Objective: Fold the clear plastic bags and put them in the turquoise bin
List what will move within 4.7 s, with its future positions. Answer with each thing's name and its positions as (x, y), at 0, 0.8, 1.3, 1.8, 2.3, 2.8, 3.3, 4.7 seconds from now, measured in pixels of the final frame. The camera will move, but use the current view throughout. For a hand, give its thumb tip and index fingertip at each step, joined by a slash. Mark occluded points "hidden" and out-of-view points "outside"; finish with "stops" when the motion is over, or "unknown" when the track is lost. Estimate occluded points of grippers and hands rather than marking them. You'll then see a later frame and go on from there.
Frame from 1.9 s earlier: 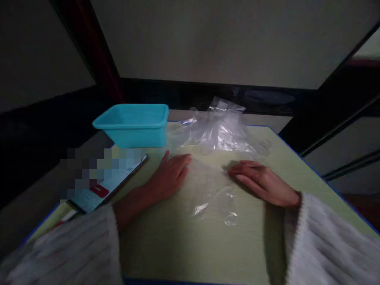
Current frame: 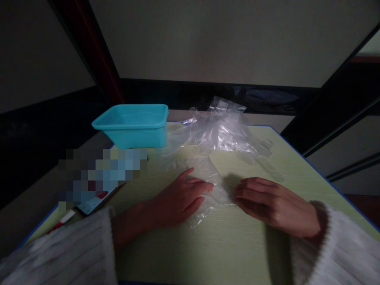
clear plastic glove-shaped bag: (205, 187) (206, 187) (206, 188) (210, 182) (209, 177) (208, 173) (208, 172) (203, 172)
left hand: (201, 196)/(214, 193) (201, 198)/(214, 196) (199, 187)/(207, 187) (193, 173)/(198, 173) (188, 163)/(194, 168) (185, 165)/(185, 159) (186, 177)/(186, 156) (178, 175)/(180, 150)
right hand: (240, 201)/(236, 205) (241, 201)/(227, 199) (231, 194)/(220, 191) (239, 197)/(230, 197) (228, 176)/(233, 187) (222, 166)/(227, 175) (227, 168)/(224, 160) (208, 188)/(210, 165)

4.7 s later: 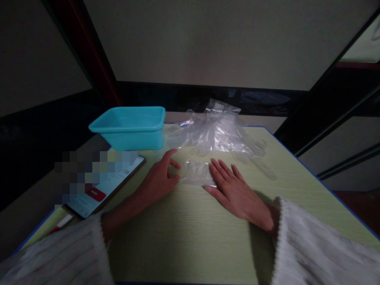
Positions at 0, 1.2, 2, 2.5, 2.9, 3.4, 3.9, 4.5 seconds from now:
left hand: (176, 176)/(178, 151) (178, 170)/(186, 160) (209, 225)/(212, 186) (210, 227)/(216, 189) (198, 189)/(193, 169) (200, 196)/(204, 193) (201, 198)/(204, 192) (200, 188)/(207, 189)
right hand: (205, 188)/(207, 165) (230, 175)/(217, 170) (228, 178)/(217, 176) (227, 181)/(214, 178) (223, 188)/(213, 185) (216, 192)/(218, 196) (213, 186)/(215, 189) (214, 193)/(213, 185)

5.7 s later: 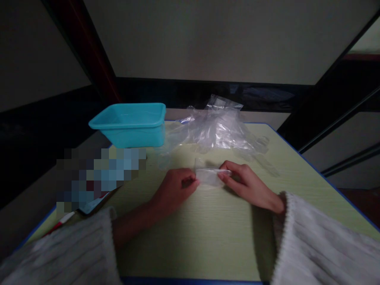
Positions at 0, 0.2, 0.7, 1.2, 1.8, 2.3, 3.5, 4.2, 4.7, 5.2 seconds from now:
left hand: (197, 181)/(195, 188) (197, 176)/(195, 183) (195, 178)/(192, 157) (194, 176)/(188, 150) (207, 189)/(210, 165) (214, 205)/(209, 172) (207, 203)/(199, 170) (210, 206)/(206, 174) stops
right hand: (219, 174)/(223, 183) (215, 167)/(220, 174) (214, 167)/(216, 172) (214, 168)/(213, 162) (218, 164)/(213, 157) (205, 193)/(203, 168) (208, 195)/(213, 164) (199, 199)/(203, 169) (204, 200)/(209, 169) (204, 191)/(215, 163)

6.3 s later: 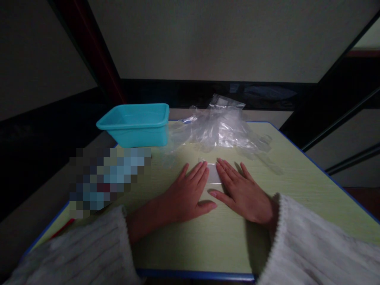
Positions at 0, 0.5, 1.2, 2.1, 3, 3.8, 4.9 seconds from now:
left hand: (215, 205)/(209, 172) (209, 195)/(212, 167) (204, 183)/(209, 170) (207, 171)/(208, 181) (202, 166)/(205, 160) (201, 166)/(206, 162) (198, 162)/(201, 161)
right hand: (209, 192)/(214, 165) (220, 181)/(216, 182) (221, 174)/(215, 175) (222, 173)/(216, 155) (220, 174)/(212, 165) stops

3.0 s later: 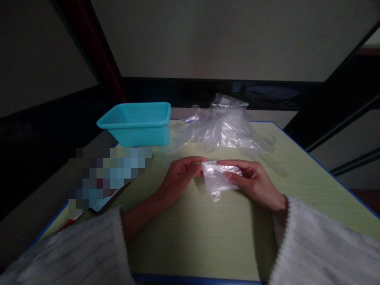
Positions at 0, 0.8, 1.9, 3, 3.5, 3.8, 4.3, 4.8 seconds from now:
clear plastic glove-shaped bag: (220, 177) (220, 178) (219, 178) (215, 170) (215, 169) (219, 166) (225, 158) (211, 170)
left hand: (204, 167)/(207, 161) (203, 167)/(208, 163) (200, 163)/(203, 162) (206, 174)/(205, 155) (205, 174)/(206, 153) (201, 166)/(197, 147) (204, 169)/(216, 167) (201, 165)/(215, 166)
right hand: (222, 175)/(215, 166) (222, 176)/(214, 167) (222, 175)/(214, 167) (223, 171)/(220, 152) (223, 172)/(220, 153) (227, 166)/(230, 145) (235, 165)/(245, 141) (226, 186)/(211, 172)

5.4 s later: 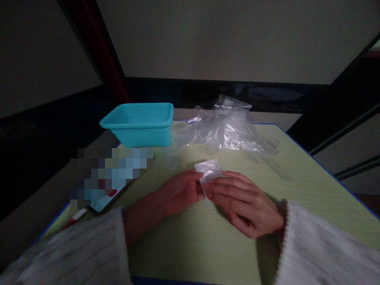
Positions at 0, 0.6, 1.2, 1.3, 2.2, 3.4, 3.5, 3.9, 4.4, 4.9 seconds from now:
clear plastic glove-shaped bag: (211, 176) (215, 177) (216, 181) (217, 182) (217, 176) (216, 149) (204, 132) (163, 106) (158, 101) (162, 99)
left hand: (205, 176)/(211, 172) (205, 170)/(215, 167) (207, 172)/(221, 171) (207, 173)/(220, 172) (216, 187)/(221, 181) (201, 161)/(192, 154) (194, 153)/(184, 150) (176, 142)/(166, 142) (159, 133)/(153, 135) (157, 136)/(150, 136)
right hand: (227, 209)/(204, 198) (230, 172)/(219, 152) (220, 190)/(208, 177) (220, 188)/(209, 174) (221, 184)/(212, 163) (216, 153)/(213, 139) (203, 139)/(199, 123) (167, 111)/(151, 92) (162, 107)/(149, 90) (165, 103)/(156, 90)

